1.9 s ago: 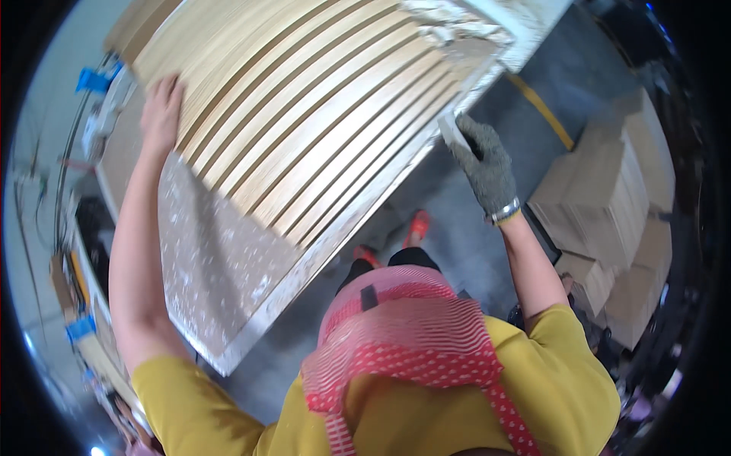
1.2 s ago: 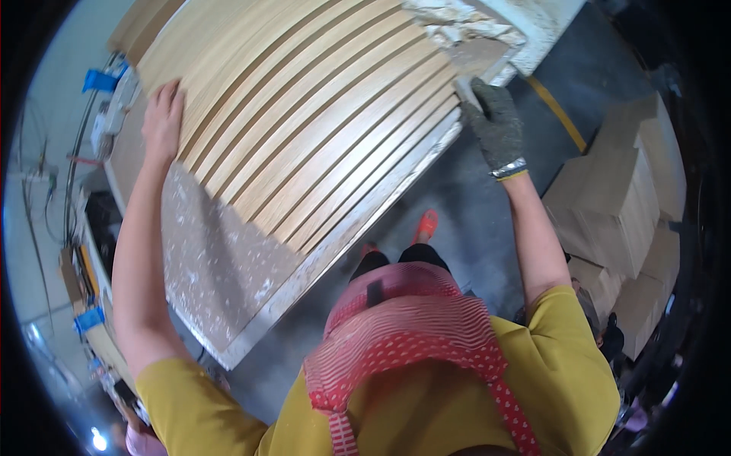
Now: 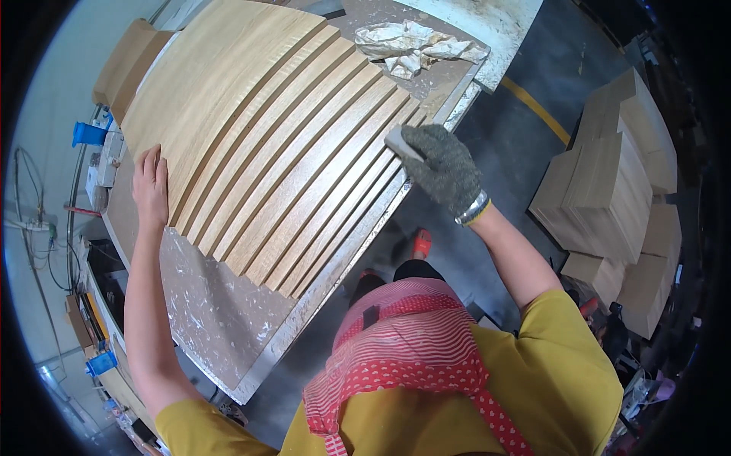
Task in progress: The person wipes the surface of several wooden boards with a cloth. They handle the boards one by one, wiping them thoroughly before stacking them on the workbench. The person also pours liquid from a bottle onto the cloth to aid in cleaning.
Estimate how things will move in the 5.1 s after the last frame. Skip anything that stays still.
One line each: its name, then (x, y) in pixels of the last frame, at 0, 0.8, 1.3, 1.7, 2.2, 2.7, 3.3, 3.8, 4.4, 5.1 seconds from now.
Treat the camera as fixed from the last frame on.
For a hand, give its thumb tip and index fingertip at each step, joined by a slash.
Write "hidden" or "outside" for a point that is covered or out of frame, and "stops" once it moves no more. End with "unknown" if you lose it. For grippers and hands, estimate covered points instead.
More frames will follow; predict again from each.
pale gray sanding block: (400, 142) (288, 299) (397, 126) (398, 120) (286, 263) (363, 136) (251, 284) (342, 168) (398, 72) (281, 185)
left hand: (160, 159)/(157, 145) (169, 149)/(164, 134) (163, 158)/(159, 143) (166, 154)/(162, 139) (168, 151)/(165, 136) (163, 158)/(159, 144) (171, 149)/(166, 134) (169, 155)/(164, 140) (163, 164)/(159, 148) (169, 159)/(165, 141)
right hand: (416, 147)/(414, 124) (309, 308)/(290, 295) (400, 139)/(401, 112) (399, 132)/(403, 110) (301, 275)/(288, 255) (376, 141)/(371, 115) (270, 290)/(257, 268) (355, 188)/(353, 156) (405, 93)/(406, 66) (296, 203)/(283, 174)

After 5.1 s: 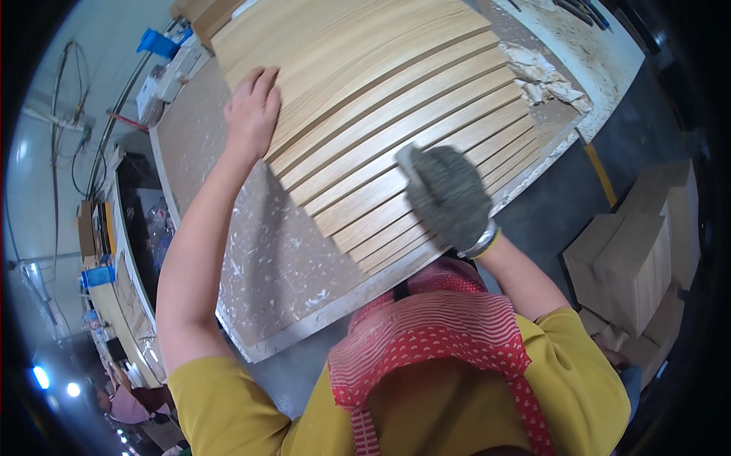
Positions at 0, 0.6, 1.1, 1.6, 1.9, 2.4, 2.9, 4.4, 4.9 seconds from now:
pale gray sanding block: (409, 163) (526, 86) (509, 89) (295, 225) (527, 70) (508, 67) (284, 211) (452, 58) (451, 51)
left hand: (273, 91)/(272, 71) (279, 78)/(273, 62) (280, 76)/(274, 61) (288, 72)/(282, 57) (278, 78)/(274, 61) (278, 79)/(275, 63) (287, 74)/(282, 57) (283, 81)/(276, 61) (279, 85)/(273, 63)
right hand: (416, 185)/(417, 154) (524, 102)/(528, 87) (503, 109)/(509, 88) (323, 241)/(308, 214) (523, 83)/(528, 67) (507, 81)/(512, 64) (312, 222)/(296, 193) (452, 74)/(457, 57) (465, 68)/(468, 42)

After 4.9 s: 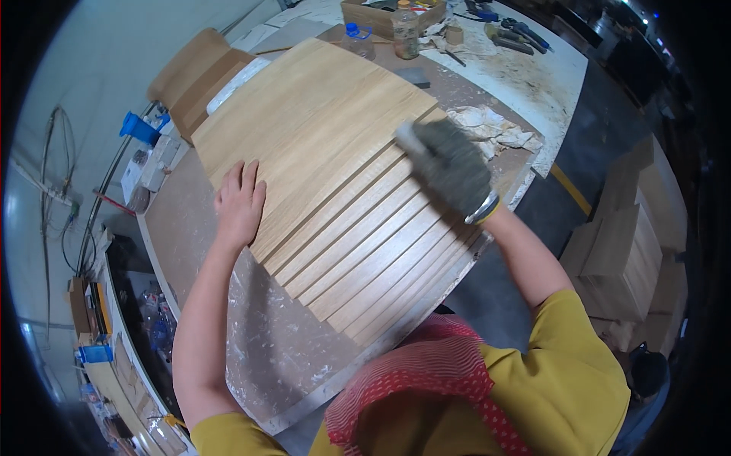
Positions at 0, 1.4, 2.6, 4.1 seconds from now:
stained white cloth: (491, 129) (491, 129) (491, 129) (364, 170)
pale gray sanding block: (409, 138) (265, 256) hidden hidden
left hand: (263, 183)/(254, 161) (279, 174)/(268, 149) (255, 187)/(239, 169) (263, 186)/(252, 165)
right hand: (422, 152)/(423, 126) (297, 263)/(281, 245) (485, 59)/(487, 60) (372, 175)/(354, 141)

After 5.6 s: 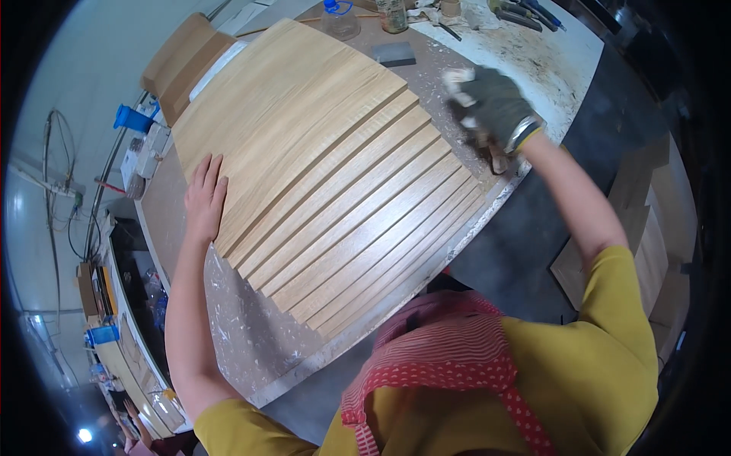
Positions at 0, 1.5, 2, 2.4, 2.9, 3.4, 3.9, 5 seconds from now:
stained white cloth: (466, 97) (331, 233) (403, 171) (462, 165) (424, 210) (406, 210) (490, 152) (381, 282)
left hand: (224, 180)/(219, 157) (233, 166)/(227, 145) (226, 172)/(221, 150) (230, 170)/(224, 147) (236, 161)/(229, 137) (222, 171)/(219, 148) (215, 177)/(212, 154) (230, 157)/(224, 132)
right hand: (469, 110)/(460, 88) (275, 297)/(262, 285) (395, 199)/(388, 178) (428, 198)/(423, 178) (344, 285)/(337, 263) (377, 271)/(364, 252) (490, 183)/(487, 166) (343, 355)/(332, 336)

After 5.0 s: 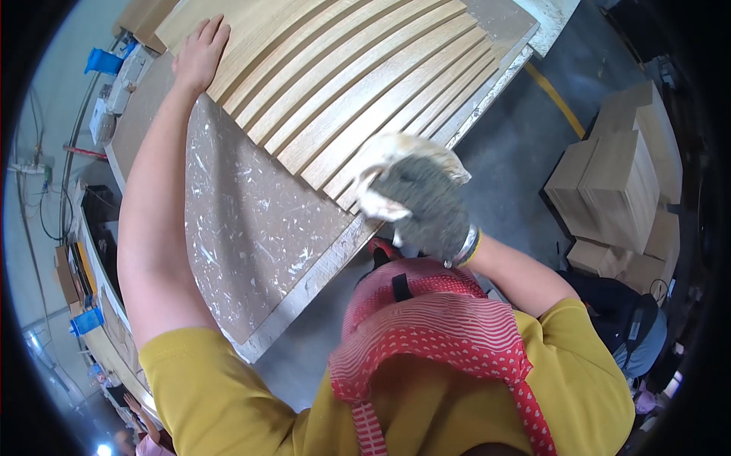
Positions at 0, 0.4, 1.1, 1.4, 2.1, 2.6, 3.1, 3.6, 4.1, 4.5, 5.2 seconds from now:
stained white cloth: (394, 165) (446, 111) (504, 67) (452, 114) (432, 148) (381, 182) (420, 147) (408, 160) (424, 123) (460, 81) (500, 40)
left hand: (223, 34)/(217, 17) (220, 35)/(213, 19) (209, 42)/(205, 28) (211, 41)/(207, 25) (220, 30)/(215, 14) (232, 30)/(222, 17) (226, 32)/(215, 21) (221, 36)/(216, 19) (202, 46)/(201, 31) (190, 54)/(189, 38) (184, 74)/(162, 85)
right hand: (375, 229)/(359, 202) (425, 152)/(420, 132) (514, 84)/(512, 62) (459, 132)/(451, 115) (406, 184)/(406, 159) (381, 214)/(369, 196) (401, 192)/(388, 177) (396, 210)/(386, 195) (405, 162)/(405, 148) (451, 86)/(444, 79) (511, 39)/(506, 24)

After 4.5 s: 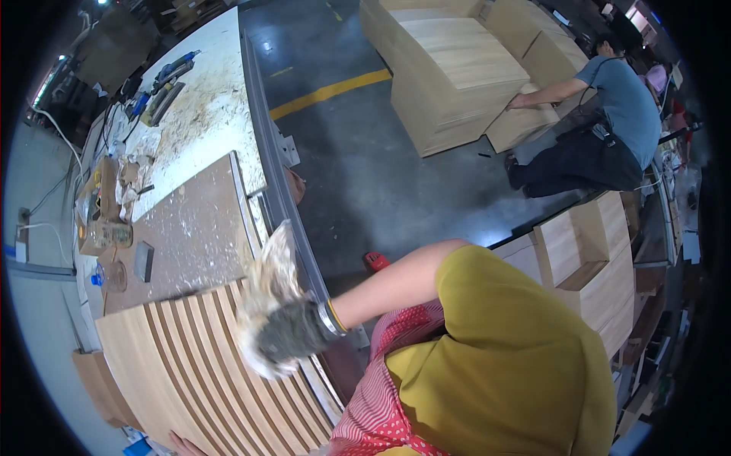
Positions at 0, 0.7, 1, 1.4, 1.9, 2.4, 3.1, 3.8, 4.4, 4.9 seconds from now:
stack of light wooden boards: (206, 376) (206, 376) (206, 376) (206, 376) (201, 370) (217, 373) (234, 364) (219, 372) (221, 368) (217, 359)
stained white cloth: (268, 291) (241, 209) (194, 210) (188, 237) stops
left hand: (183, 443)/(169, 432) (195, 449)/outside (189, 436)/(185, 444) (167, 444)/(166, 447) (149, 422)/(148, 422) (152, 413)/(172, 425) (176, 406)/(184, 401) outside/(248, 449) outside/(282, 444) outside
right hand: (267, 344)/(259, 340) (239, 214)/(223, 208) (166, 214)/(157, 207) (103, 301)/(98, 298) (111, 358)/(110, 339) (124, 353)/(126, 336) (142, 369)/(145, 361) (195, 292)/(183, 289) (206, 274)/(202, 283) (183, 222)/(170, 208)

